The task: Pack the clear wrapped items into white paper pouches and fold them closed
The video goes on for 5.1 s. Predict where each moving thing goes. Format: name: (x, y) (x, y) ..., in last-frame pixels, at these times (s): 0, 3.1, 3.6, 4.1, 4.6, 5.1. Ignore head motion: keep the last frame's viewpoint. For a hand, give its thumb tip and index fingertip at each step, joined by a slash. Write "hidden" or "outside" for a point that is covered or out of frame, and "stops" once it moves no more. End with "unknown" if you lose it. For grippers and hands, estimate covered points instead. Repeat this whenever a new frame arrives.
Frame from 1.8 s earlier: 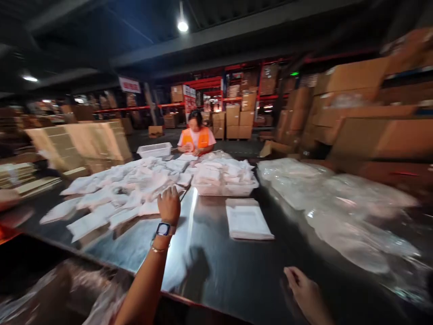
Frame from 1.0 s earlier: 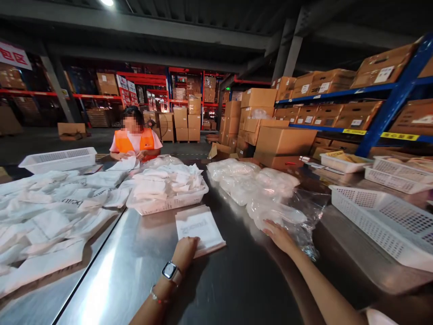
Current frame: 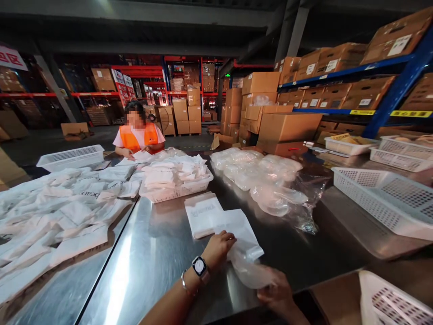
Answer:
white paper pouch: (237, 233) (251, 240) (248, 243) (250, 251) (254, 249) (252, 257)
white adhesive backing strip: hidden hidden (276, 268) outside hidden hidden

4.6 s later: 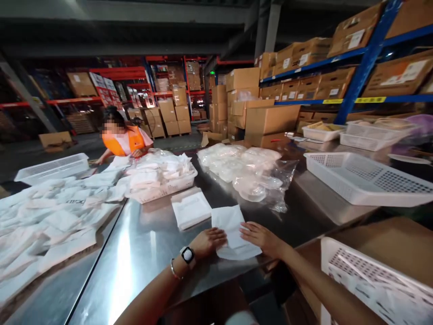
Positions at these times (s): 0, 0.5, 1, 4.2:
white paper pouch: (191, 209) (191, 209) (191, 209) (221, 226)
left hand: (221, 244)/(228, 242) (214, 234)/(215, 250) (212, 233)/(213, 243) (216, 235)/(211, 238)
right hand: (252, 237)/(237, 236) (248, 229)/(252, 244) (244, 226)/(250, 239) (249, 191)/(250, 192)

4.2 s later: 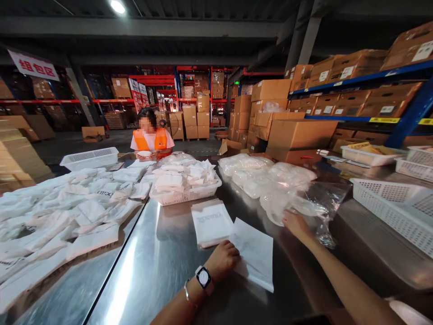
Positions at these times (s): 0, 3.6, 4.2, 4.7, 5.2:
white paper pouch: (253, 253) (261, 256) (265, 263) (268, 267) (263, 267)
left hand: (242, 261)/(235, 263) (252, 281)/(251, 251) (249, 285)/(235, 243) (249, 273)/(264, 261) (251, 292)/(262, 289)
right hand: (282, 214)/(283, 215) (252, 279)/(244, 280) outside (322, 284)/(309, 269) (292, 293)/(276, 284)

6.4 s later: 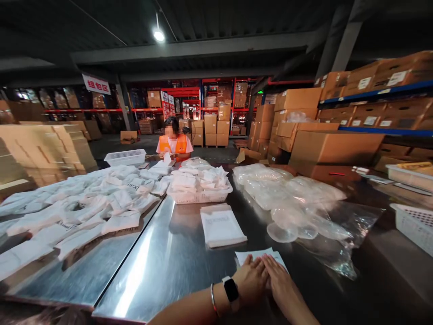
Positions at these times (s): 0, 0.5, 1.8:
white paper pouch: (260, 262) (232, 201) hidden
clear wrapped item: (281, 232) (281, 232) (263, 255)
left hand: (272, 291)/(274, 267) (231, 214)/(233, 213) (224, 248)/(224, 252)
right hand: (272, 274)/(260, 258) (278, 276)/(275, 262) (279, 253)/(268, 245)

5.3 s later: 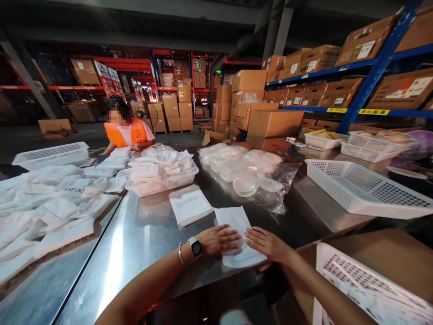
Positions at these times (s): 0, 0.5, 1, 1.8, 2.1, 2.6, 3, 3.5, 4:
white paper pouch: (239, 237) (237, 231) (236, 230) (231, 235) (235, 225) (186, 148) hidden hidden hidden
right hand: (256, 245)/(244, 241) (251, 232)/(254, 245) (247, 223)/(251, 237) (236, 229)/(232, 219) (232, 226)/(230, 229) (190, 151)/(190, 152) (235, 183)/(237, 183) (243, 189)/(243, 183) (250, 201)/(244, 201)

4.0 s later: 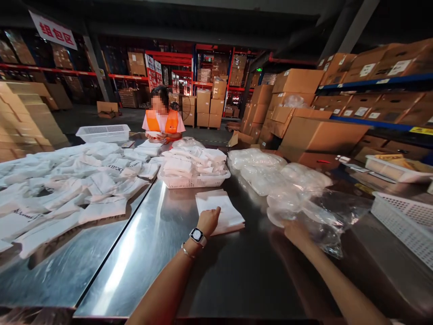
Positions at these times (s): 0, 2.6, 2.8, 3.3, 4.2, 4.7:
white paper pouch: (221, 211) (272, 246) (270, 247) (270, 251) (272, 251) hidden
left hand: (216, 215)/(218, 213) (252, 249)/(248, 237) (251, 252)/(246, 236) (250, 254)/(244, 234) (255, 258)/(246, 238) unknown
right hand: (287, 227)/(277, 224) (256, 257)/(248, 258) (253, 258)/(246, 257) (291, 284)/(283, 292) (249, 267)/(245, 270) outside

